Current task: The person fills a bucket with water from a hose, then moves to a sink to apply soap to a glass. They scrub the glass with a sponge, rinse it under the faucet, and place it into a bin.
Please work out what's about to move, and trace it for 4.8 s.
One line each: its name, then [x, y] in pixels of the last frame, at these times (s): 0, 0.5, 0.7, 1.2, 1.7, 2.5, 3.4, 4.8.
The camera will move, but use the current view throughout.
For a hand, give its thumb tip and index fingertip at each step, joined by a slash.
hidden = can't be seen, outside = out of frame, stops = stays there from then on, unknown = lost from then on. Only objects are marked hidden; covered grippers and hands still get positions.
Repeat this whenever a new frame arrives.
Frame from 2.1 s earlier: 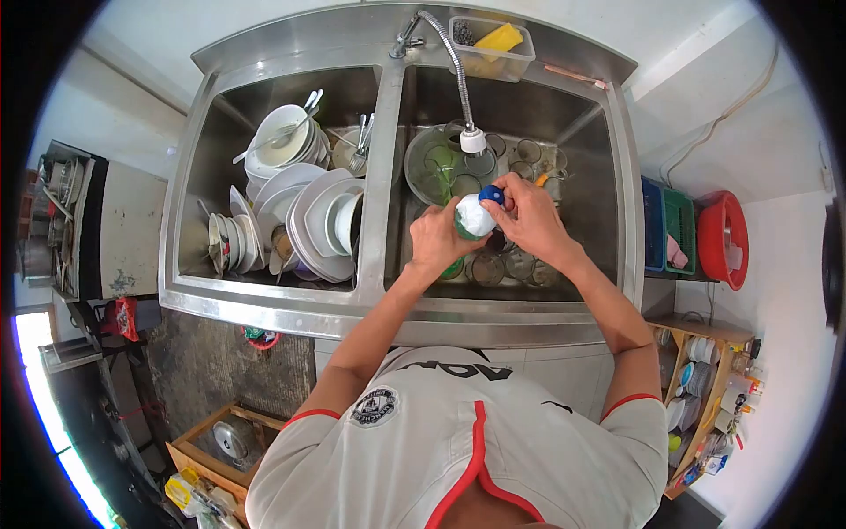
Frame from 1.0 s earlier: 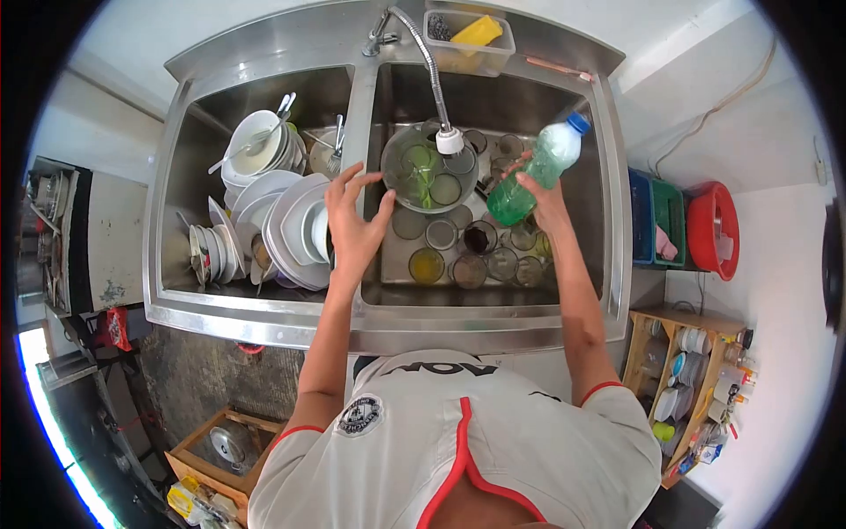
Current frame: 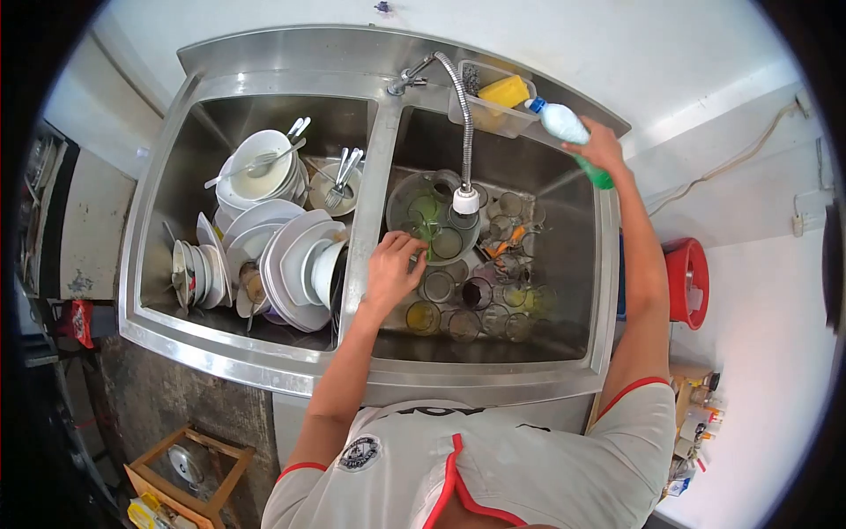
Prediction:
green dish soap bottle with blue cap: [572, 138] [572, 106] [573, 106] stops
right hand: [565, 147]/[579, 121] [584, 103]/[563, 87] [585, 103]/[564, 87] [590, 103]/[571, 87] [592, 103]/[575, 89] [588, 105]/[575, 92] [587, 106]/[574, 94] [592, 109]/[581, 98]

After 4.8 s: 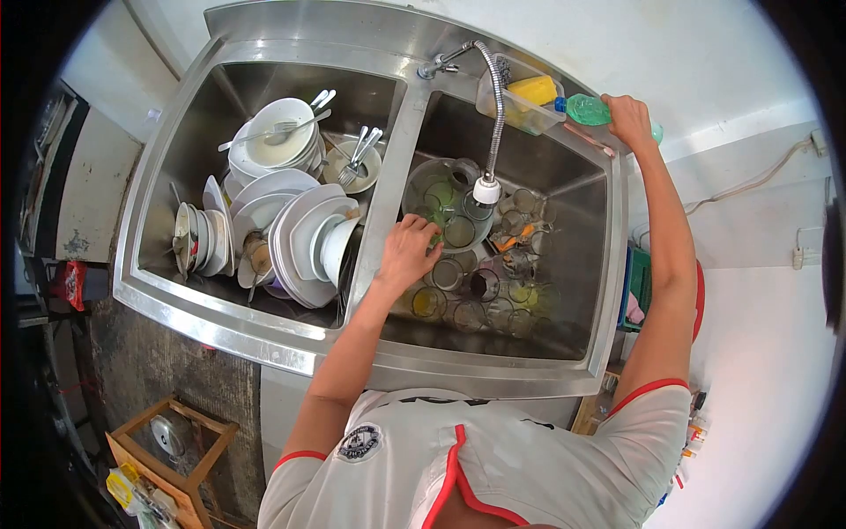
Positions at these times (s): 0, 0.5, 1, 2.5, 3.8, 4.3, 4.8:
green dish soap bottle with blue cap: [605, 115] [607, 116] [604, 116] [594, 126] [583, 103] stops
left hand: [439, 244]/[436, 233] [438, 244]/[437, 232] [438, 244]/[437, 233] [438, 243]/[437, 233] [441, 247]/[438, 236] [438, 248]/[437, 235] [450, 277]/[447, 255]
right hand: [618, 118]/[608, 105] [618, 119]/[609, 106] [617, 116]/[607, 103] [597, 139]/[607, 123] [583, 84]/[586, 81] [456, 69]/[445, 71] [459, 64]/[447, 72]

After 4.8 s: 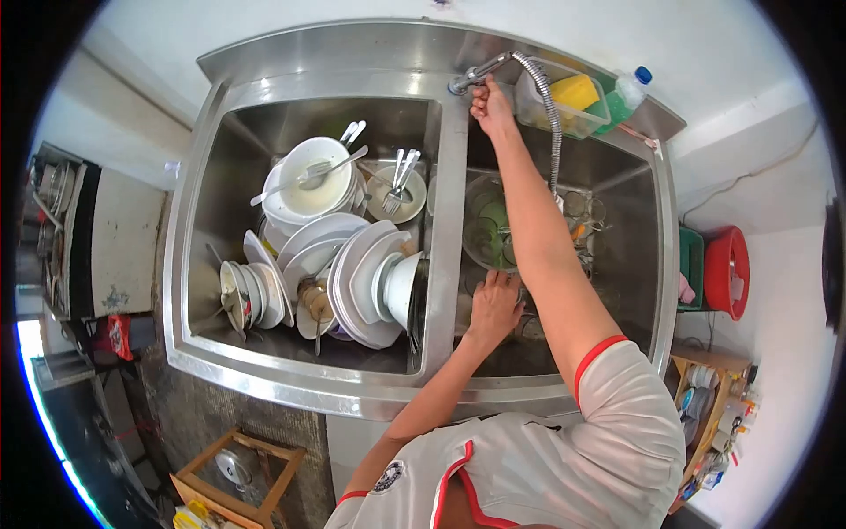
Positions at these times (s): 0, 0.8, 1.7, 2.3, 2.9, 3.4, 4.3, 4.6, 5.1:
yellow sponge: [572, 94] [572, 94] [572, 94] [572, 94] [572, 94] [569, 98] [566, 97] [549, 94] [547, 93]
left hand: [519, 305]/[514, 284] [523, 325]/[518, 303] [525, 334]/[522, 311] [514, 329]/[512, 300] [520, 305]/[520, 289] [510, 287]/[510, 274] [508, 295]/[506, 280] [507, 294]/[505, 278] unknown
right hand: [490, 74]/[480, 85] [491, 73]/[486, 81] [486, 82]/[482, 81] [557, 203]/[551, 203] [575, 212]/[570, 204] [584, 104]/[563, 88] [557, 119]/[542, 82] [550, 112]/[539, 81] unknown

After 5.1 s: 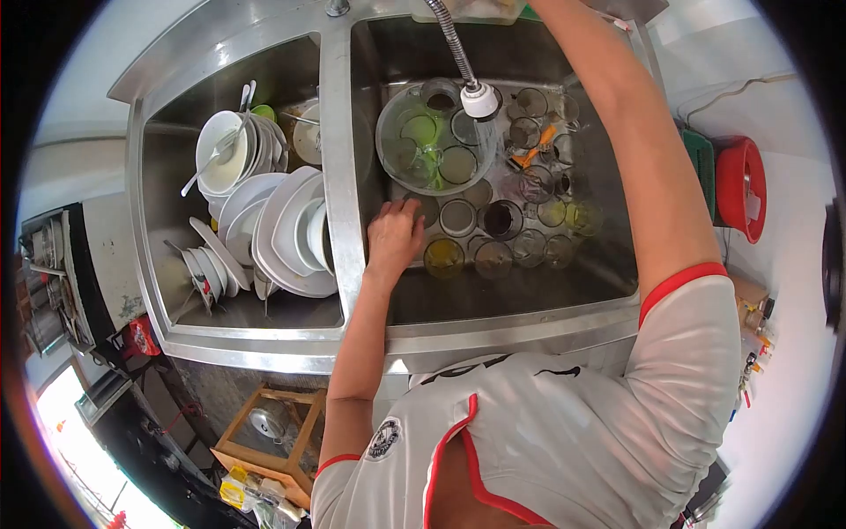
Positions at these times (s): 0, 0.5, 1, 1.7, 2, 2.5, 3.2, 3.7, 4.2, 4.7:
yellow sponge: outside outside outside outside outside outside [561, 143] [482, 222] [499, 182] [453, 189]
clear drinking glass: [423, 169] [423, 169] [407, 160] [404, 168] [409, 167] [471, 137] [489, 165] [444, 225] [458, 175] [430, 174]

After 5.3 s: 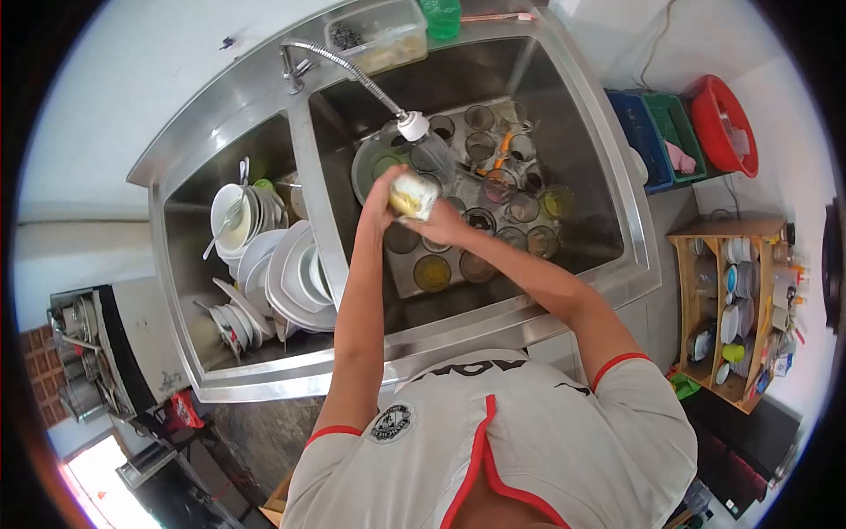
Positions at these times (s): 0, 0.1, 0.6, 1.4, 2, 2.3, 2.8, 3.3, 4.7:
yellow sponge: [410, 200] [411, 200] [414, 211] [436, 223] [457, 214] [447, 202] [441, 162] [475, 171] [451, 224]
clear drinking glass: [412, 194] [411, 199] [411, 208] [423, 217] [430, 214] [443, 214] [449, 216] [449, 200] [449, 208]
left hand: [400, 165]/[411, 171] [404, 172]/[411, 177] [405, 180]/[410, 183] [411, 209]/[423, 199] [405, 207]/[430, 188] [422, 203]/[445, 185] [409, 201]/[440, 181] [418, 201]/[432, 183] [425, 194]/[445, 188]
right hand: [409, 222]/[405, 198] [418, 225]/[411, 196] [410, 231]/[404, 211] [424, 218]/[422, 215] [448, 218]/[453, 190] [439, 206]/[450, 184] [436, 165]/[435, 156] [468, 185]/[470, 175] [457, 227]/[456, 196]

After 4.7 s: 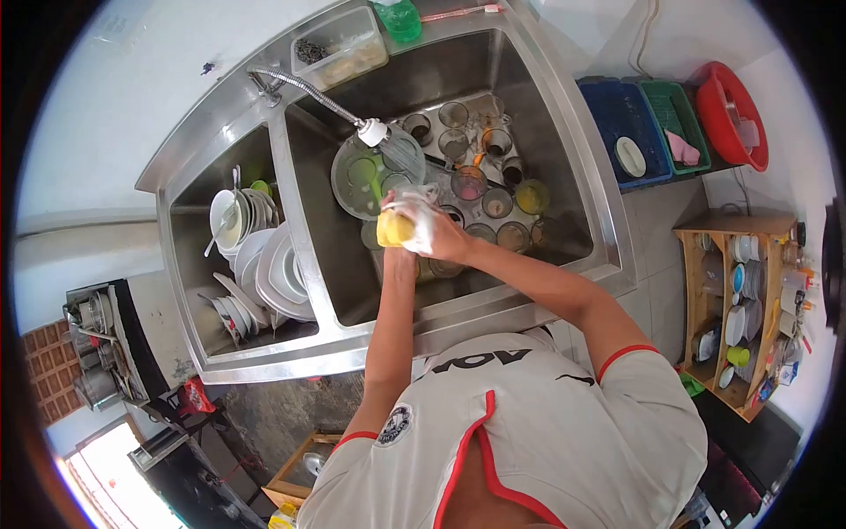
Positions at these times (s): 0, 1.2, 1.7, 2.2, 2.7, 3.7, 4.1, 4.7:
yellow sponge: [399, 226] [412, 158] [419, 189] [424, 181] [423, 218] [434, 169] [349, 16] [353, 39]
clear drinking glass: [411, 208] [415, 208] [418, 219] [412, 214] [410, 224] [392, 194] [389, 179] [395, 179]
left hand: [387, 195]/[407, 189] [396, 192]/[417, 183] [399, 189]/[415, 186] [429, 226]/[399, 191] [408, 243]/[400, 195] [397, 220]/[391, 177] [402, 187]/[388, 163] [408, 196]/[388, 170]
right hand: [406, 228]/[402, 200] [413, 184]/[423, 144] [413, 206]/[417, 166] [427, 189]/[414, 162] [416, 227]/[405, 212] [413, 163]/[407, 156] [329, 31]/[326, 9] [400, 151]/[406, 150]

